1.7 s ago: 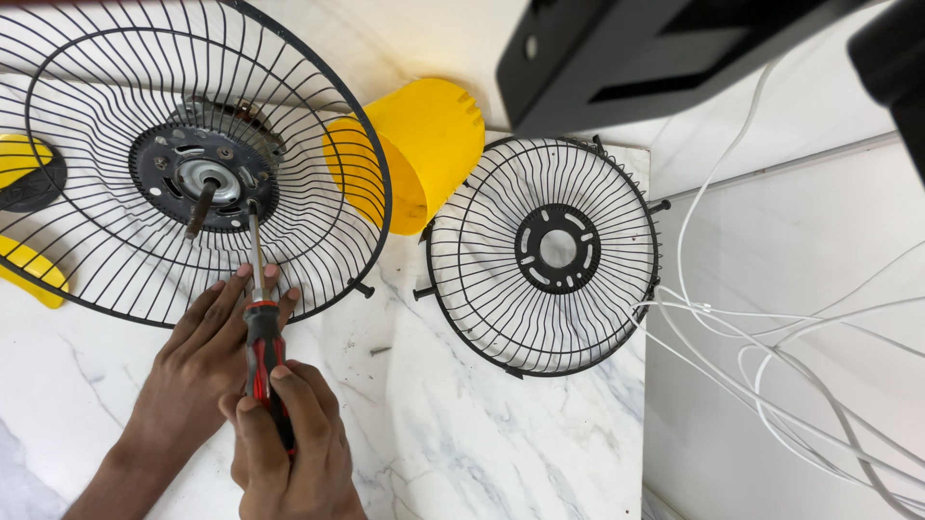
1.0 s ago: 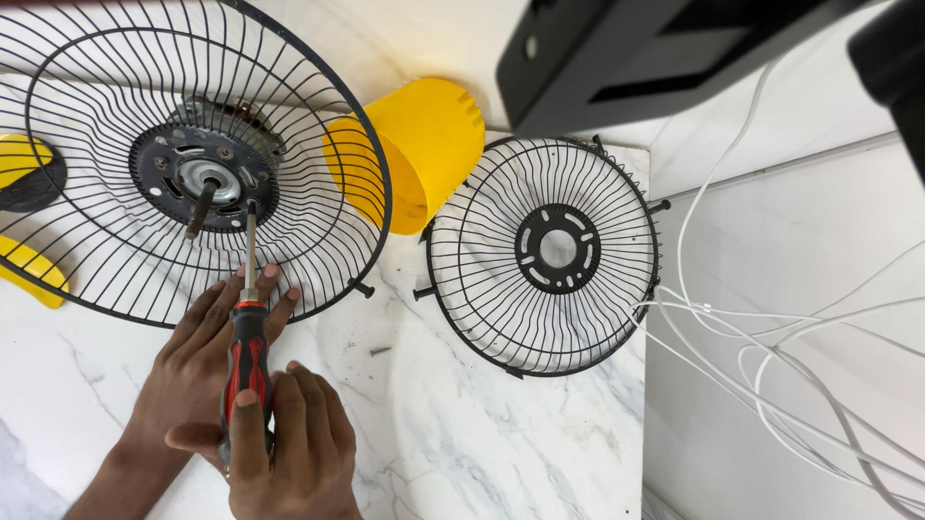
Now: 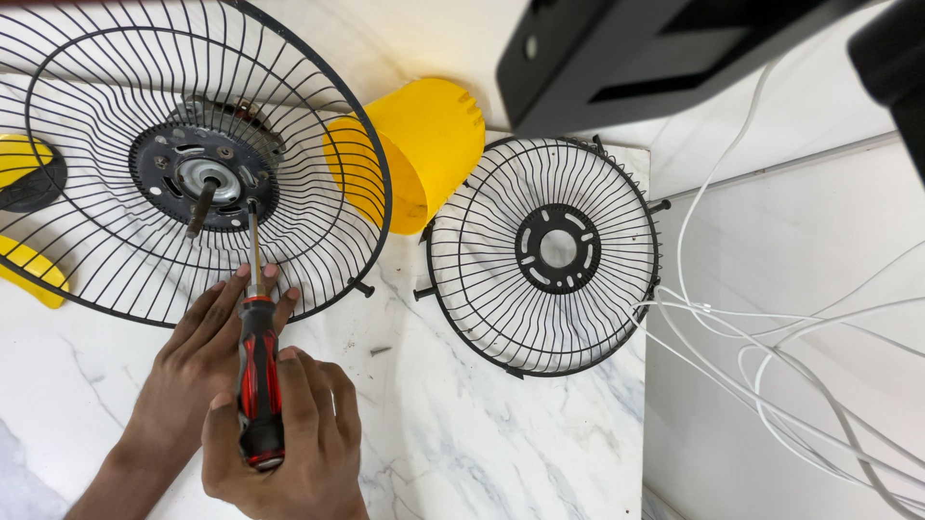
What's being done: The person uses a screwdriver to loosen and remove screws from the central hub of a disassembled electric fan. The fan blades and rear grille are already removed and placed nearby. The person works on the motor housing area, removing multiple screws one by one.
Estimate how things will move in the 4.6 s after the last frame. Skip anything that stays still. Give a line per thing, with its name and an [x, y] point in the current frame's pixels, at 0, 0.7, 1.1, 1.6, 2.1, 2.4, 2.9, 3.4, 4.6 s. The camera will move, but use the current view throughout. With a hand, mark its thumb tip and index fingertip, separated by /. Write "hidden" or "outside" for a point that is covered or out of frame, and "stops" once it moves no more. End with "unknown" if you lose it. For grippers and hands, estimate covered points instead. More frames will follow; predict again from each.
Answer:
red and black screwdriver: [259, 332] [258, 331] [260, 331] [261, 328] [261, 328] [246, 334] [246, 335] [232, 355] [215, 354]
large black fan grille with motor: [202, 170] [200, 172] [200, 171] [209, 164] [208, 164] [196, 162] [191, 164] [186, 179] [191, 178]
left hand: [273, 350]/[290, 287] [265, 349]/[277, 300] [105, 287]/[28, 245] [167, 281]/[7, 273] [307, 324]/[277, 242] [260, 324]/[225, 274] [208, 241]/[178, 182] [176, 227]/[168, 214] [218, 245]/[191, 213]
right hand: [234, 391]/[232, 394] [216, 395]/[229, 398] [236, 397]/[238, 400] [237, 396]/[236, 393] [239, 400]/[241, 395] [224, 407]/[226, 404] [229, 406]/[234, 401] [188, 413]/[215, 416] [191, 417]/[217, 379]

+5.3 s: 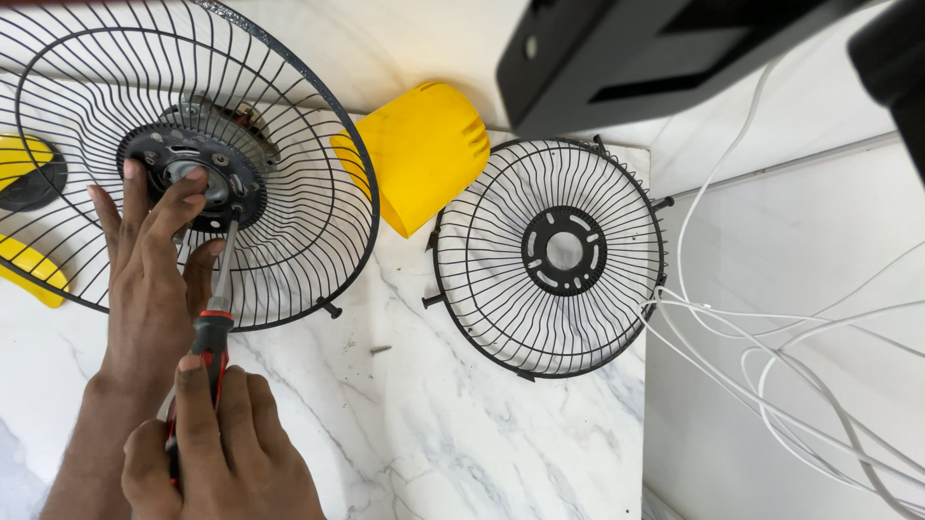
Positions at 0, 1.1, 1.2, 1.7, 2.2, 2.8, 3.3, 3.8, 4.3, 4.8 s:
red and black screwdriver: [210, 344] [224, 327] [230, 323] [237, 322] [240, 317] [243, 326] [226, 324] [240, 320] [262, 315] [256, 318]
large black fan grille with motor: [194, 173] [182, 164] [183, 162] [184, 164] [171, 166] [181, 173] [187, 175] [183, 172] stops
left hand: [216, 237]/[193, 205] [175, 198]/[183, 191] [173, 204]/[187, 191] [153, 212]/[175, 203] [144, 216]/[160, 213] [164, 226]/[177, 225] [163, 244]/[188, 226] [154, 241]/[183, 225] [224, 232]/[199, 209] [224, 226]/[198, 203]
right hand: [149, 418]/[169, 421] [187, 382]/[214, 369] [196, 375]/[220, 363] [217, 372]/[223, 361] [221, 380]/[219, 356] [196, 380]/[258, 365] [171, 380]/[206, 376] [208, 393]/[223, 393] [258, 363]/[263, 333] [252, 370]/[250, 335]

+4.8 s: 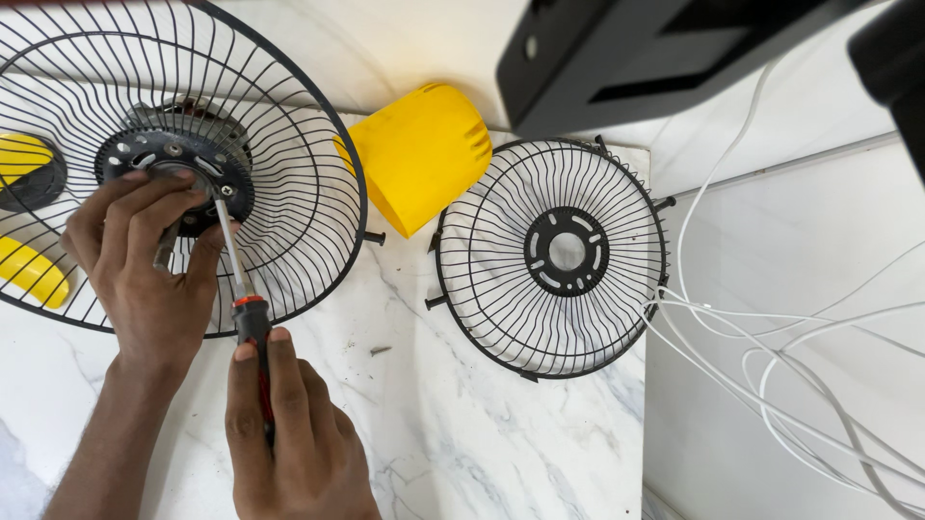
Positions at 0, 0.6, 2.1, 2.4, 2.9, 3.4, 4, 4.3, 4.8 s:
red and black screwdriver: [254, 322] [260, 295] [223, 355] [215, 362] [203, 374] [189, 357] [221, 350] [176, 392] [176, 381]
large black fan grille with motor: [175, 172] [177, 174] [194, 197] [193, 195] [191, 194] stops
left hand: [222, 228]/[196, 206] [204, 226]/[196, 220] [211, 248]/[196, 240] [210, 242]/[196, 236] [215, 260]/[191, 243] [210, 247]/[187, 231] [211, 241]/[184, 230] [200, 249]/[183, 233] [194, 254]/[174, 230]
right hand: [251, 374]/[249, 339] [314, 332]/[296, 309] [201, 305]/[226, 282] [196, 306]/[223, 279] [182, 310]/[207, 292] [187, 293]/[201, 274] [227, 288]/[245, 266] [175, 318]/[188, 288] [182, 307]/[193, 274]

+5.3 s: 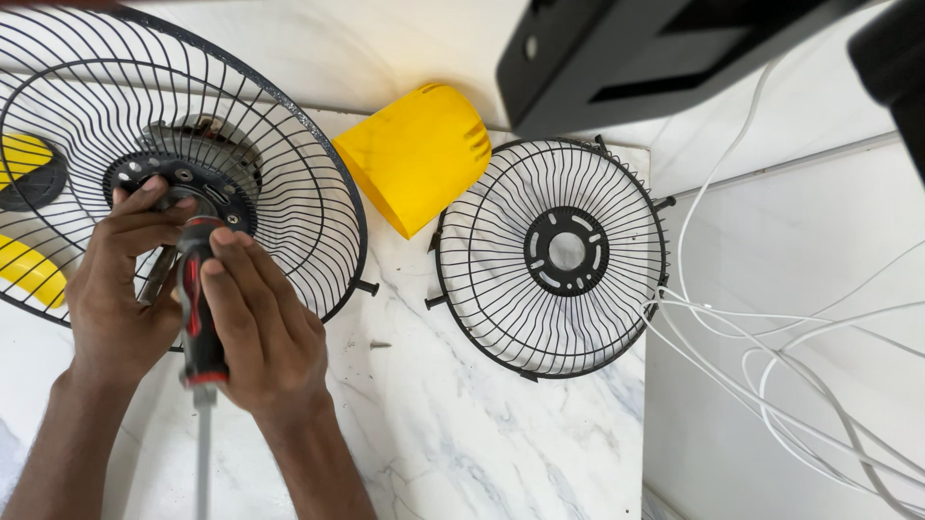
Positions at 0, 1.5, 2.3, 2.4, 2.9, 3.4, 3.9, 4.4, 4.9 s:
red and black screwdriver: [204, 368] [302, 340] [258, 333] [248, 333] [250, 326] [237, 339] [250, 337] [242, 336] [236, 341]
left hand: [180, 263]/[174, 233] [205, 240]/[199, 221] [197, 246]/[197, 227] [193, 246]/[195, 226] [171, 257]/[193, 229] [181, 249]/[188, 227] stops
right hand: [198, 282]/[213, 253] [296, 371]/[321, 339] [237, 361]/[285, 336] [229, 349]/[276, 329] [242, 361]/[236, 336] [170, 388]/[229, 360] [208, 387]/[232, 390] [198, 394]/[223, 388] [197, 400]/[203, 402]

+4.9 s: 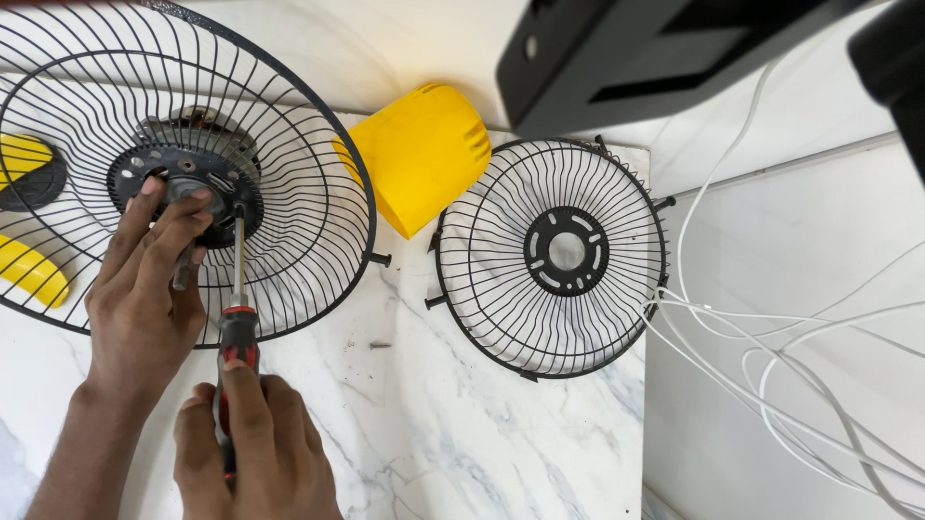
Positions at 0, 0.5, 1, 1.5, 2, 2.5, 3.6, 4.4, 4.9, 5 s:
red and black screwdriver: [238, 335] [236, 334] [246, 333] [249, 333] [255, 330] [258, 331] [263, 328] [264, 327] [242, 331] [249, 328]
right hand: [199, 393]/[205, 395] [201, 416]/[203, 408] [240, 422]/[233, 416] [224, 403]/[236, 403] [240, 397]/[252, 395] [254, 417]/[266, 382] [244, 399]/[257, 411] [220, 406]/[254, 379] [216, 419]/[247, 401] [220, 418]/[253, 401]

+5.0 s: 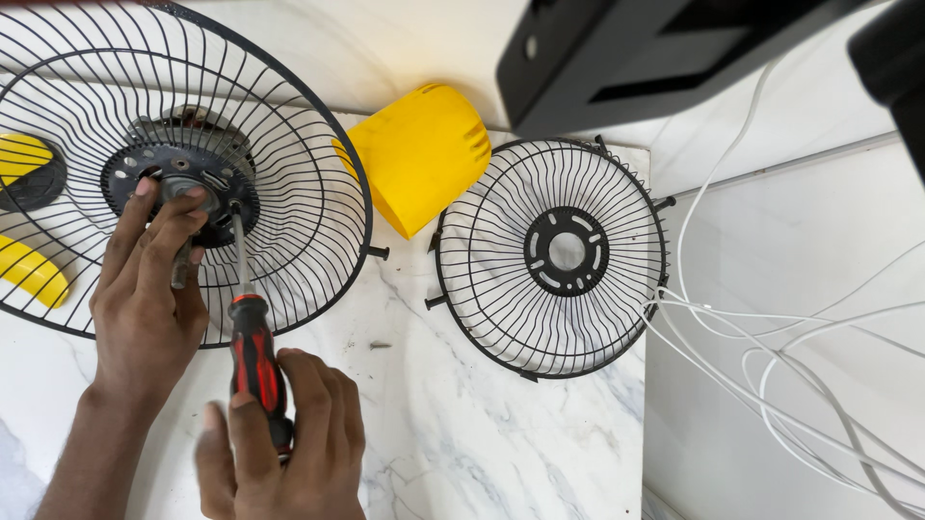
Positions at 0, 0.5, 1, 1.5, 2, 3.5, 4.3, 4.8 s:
red and black screwdriver: [250, 329] [253, 333] [254, 333] [257, 334] [261, 333] [248, 337] [273, 326] [238, 341]
right hand: [220, 419]/[254, 403] [206, 405]/[252, 385] [226, 399]/[237, 400] [219, 421]/[264, 404] [216, 413]/[264, 398] [227, 410]/[236, 410] [264, 382]/[284, 381] [196, 417]/[229, 403]

